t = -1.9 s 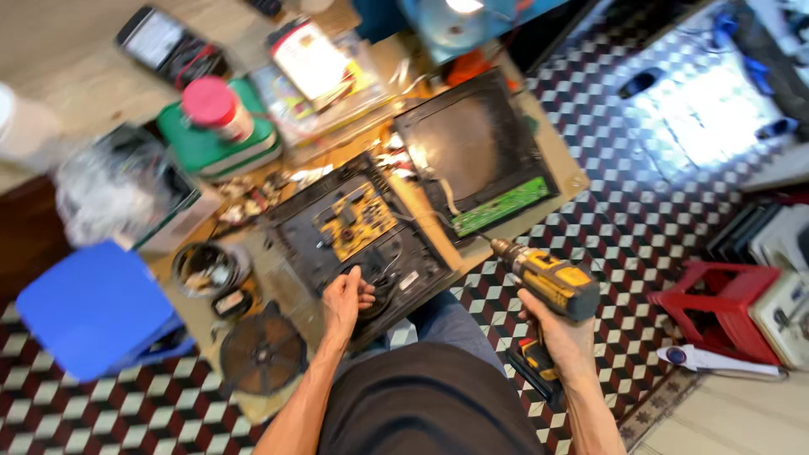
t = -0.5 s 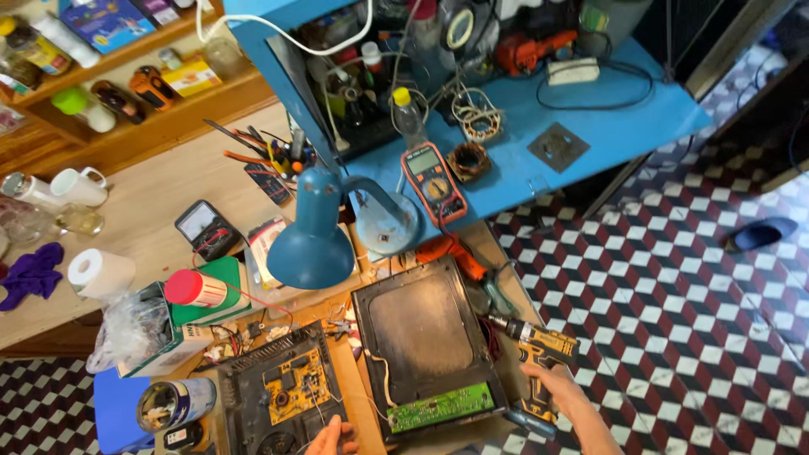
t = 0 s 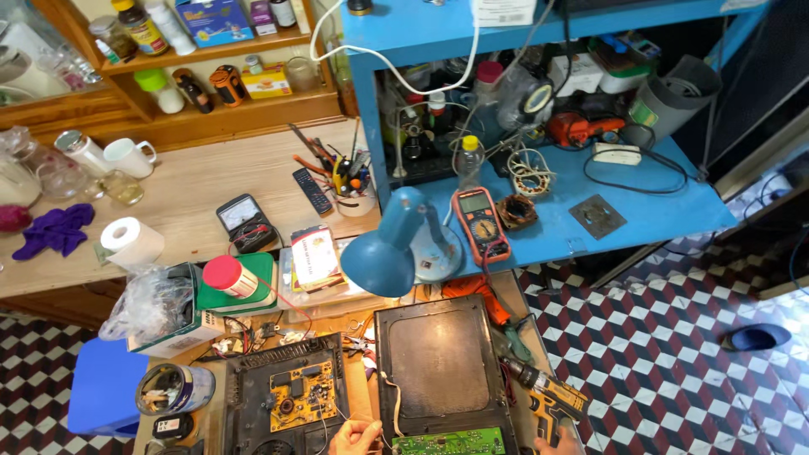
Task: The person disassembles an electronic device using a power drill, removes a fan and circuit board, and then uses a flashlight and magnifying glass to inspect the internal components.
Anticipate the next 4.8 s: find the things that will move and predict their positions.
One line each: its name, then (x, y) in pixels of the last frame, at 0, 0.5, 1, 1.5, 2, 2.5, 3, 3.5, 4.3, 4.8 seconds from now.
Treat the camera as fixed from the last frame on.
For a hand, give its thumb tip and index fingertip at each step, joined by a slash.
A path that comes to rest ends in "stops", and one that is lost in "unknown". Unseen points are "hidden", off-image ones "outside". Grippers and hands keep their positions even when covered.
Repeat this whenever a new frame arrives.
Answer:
silver finned aluminium heatsink: hidden hidden hidden hidden hidden hidden hidden hidden (473, 128) (514, 116)
left hand: (382, 416)/(375, 422) (348, 418)/(356, 403) outside outside (566, 397)/(551, 378) (579, 270)/(548, 255) (537, 204)/(506, 207) (523, 223)/(497, 232) (526, 226)/(502, 234) (534, 238)/(516, 242)
right hand: (524, 426)/(544, 403) (448, 435)/(468, 412) outside outside (639, 398)/(623, 393) (588, 135)/(574, 132) (457, 161)/(445, 161) (443, 196)/(436, 180) (483, 105)/(471, 125) (531, 105)/(509, 126)

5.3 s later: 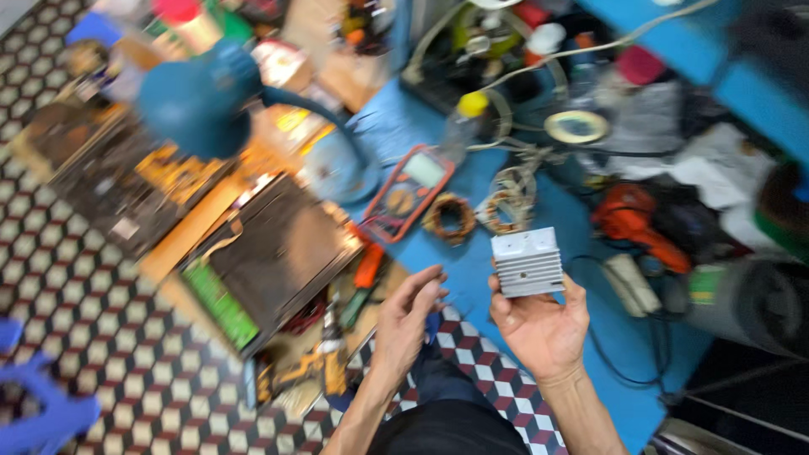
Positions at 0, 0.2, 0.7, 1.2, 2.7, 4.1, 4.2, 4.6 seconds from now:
silver finned aluminium heatsink: (527, 262) (384, 332) (149, 412) (25, 369) (157, 81) (168, 85) (171, 88) (165, 84)
left hand: (430, 284)/(437, 267) (323, 328)/(345, 306) (69, 443)/(97, 409) outside (135, 70)/(144, 71) (145, 78)/(152, 73) (150, 82)/(156, 76) (136, 80)/(150, 64)
right hand: (567, 274)/(513, 255) (412, 328)/(367, 324) (157, 407)/(128, 418) (31, 355)/(4, 374) (119, 143)/(148, 159) (152, 104)/(159, 108) stops

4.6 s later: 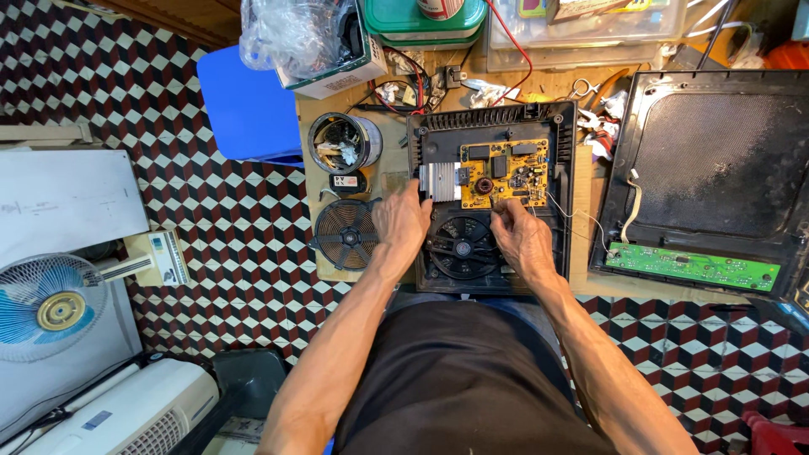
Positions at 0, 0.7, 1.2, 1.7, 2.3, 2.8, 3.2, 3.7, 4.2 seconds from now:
left hand: (427, 207)/(413, 178) (436, 209)/(439, 163) (441, 210)/(441, 161) (441, 210)/(439, 165) (438, 210)/(439, 166) (438, 211)/(438, 167) (436, 215)/(424, 156) (418, 247)/(390, 209) (419, 249)/(394, 213)
right hand: (494, 218)/(500, 211) (495, 217)/(499, 214) (493, 219)/(497, 215) (491, 218)/(495, 214) (491, 219)/(495, 216) (492, 219)/(496, 215) (484, 218)/(490, 214) (475, 217)/(482, 211) (478, 216)/(481, 212)

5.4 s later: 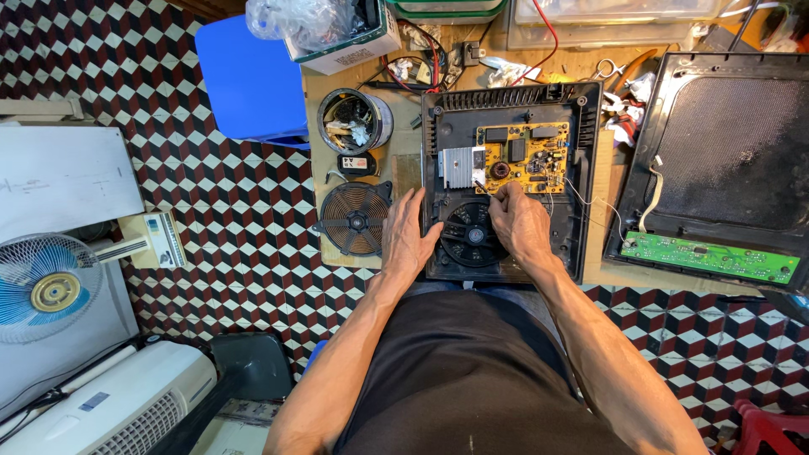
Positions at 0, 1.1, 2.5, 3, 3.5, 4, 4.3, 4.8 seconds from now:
left hand: (441, 226)/(420, 188) (460, 181)/(456, 161) (458, 201)/(465, 150) (458, 200)/(465, 151) (457, 199)/(465, 150) (458, 198)/(465, 150) (457, 197)/(465, 150) (470, 189)/(463, 148)
right hand: (494, 202)/(501, 201) (488, 202)/(494, 193) (502, 187)/(506, 196) (500, 189)/(504, 199) (499, 190)/(503, 197) (493, 193)/(498, 195) stops

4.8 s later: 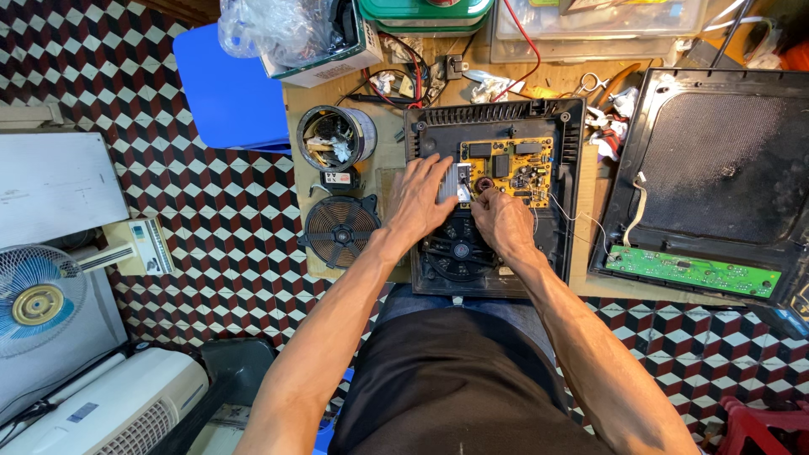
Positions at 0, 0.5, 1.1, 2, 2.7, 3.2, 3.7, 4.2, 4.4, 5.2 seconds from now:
silver finned aluminium heatsink: (455, 183) (455, 187) (456, 190) (451, 184) (454, 182) (433, 180) stops
left hand: (455, 201)/(447, 160) (459, 178)/(451, 160) (458, 176)/(450, 163) (458, 170)/(447, 170) (456, 167)/(450, 150) (495, 210)/(490, 202) stops
right hand: (475, 206)/(481, 210) (474, 206)/(481, 209) (475, 207)/(481, 208) (556, 294)/(559, 291) (552, 299)/(554, 295) (561, 301)/(559, 297) (558, 286)/(576, 275) stops

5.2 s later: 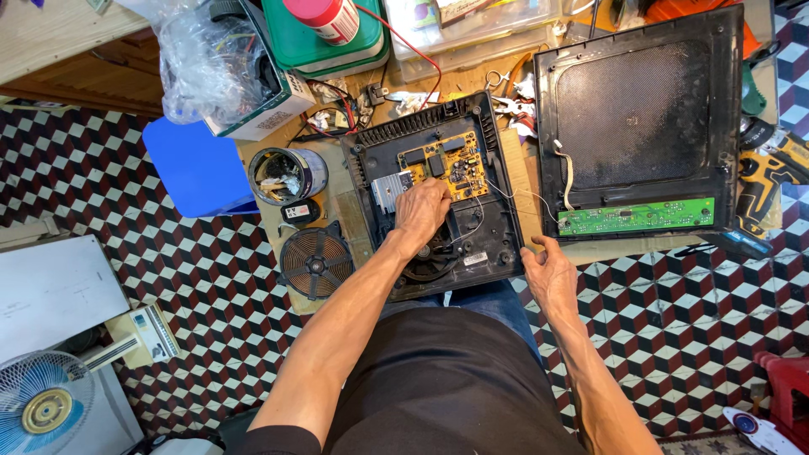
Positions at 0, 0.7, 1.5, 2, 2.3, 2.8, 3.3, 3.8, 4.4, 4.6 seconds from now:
left hand: (443, 200)/(443, 201) (450, 203)/(444, 199) (448, 203)/(447, 200) (449, 201)/(446, 202) (451, 202)/(449, 201) (366, 218)/(365, 224) (349, 240)/(348, 243) (375, 274)/(386, 269) (543, 267)/(544, 247) (528, 277)/(527, 259)
right hand: (524, 251)/(535, 239) (524, 251)/(535, 240) (525, 250)/(538, 238) (524, 251)/(538, 240) (525, 252)/(538, 241) (503, 254)/(504, 253) (489, 270)/(488, 267) (515, 252)/(509, 229) (681, 264)/(683, 252) (744, 224)/(752, 217)

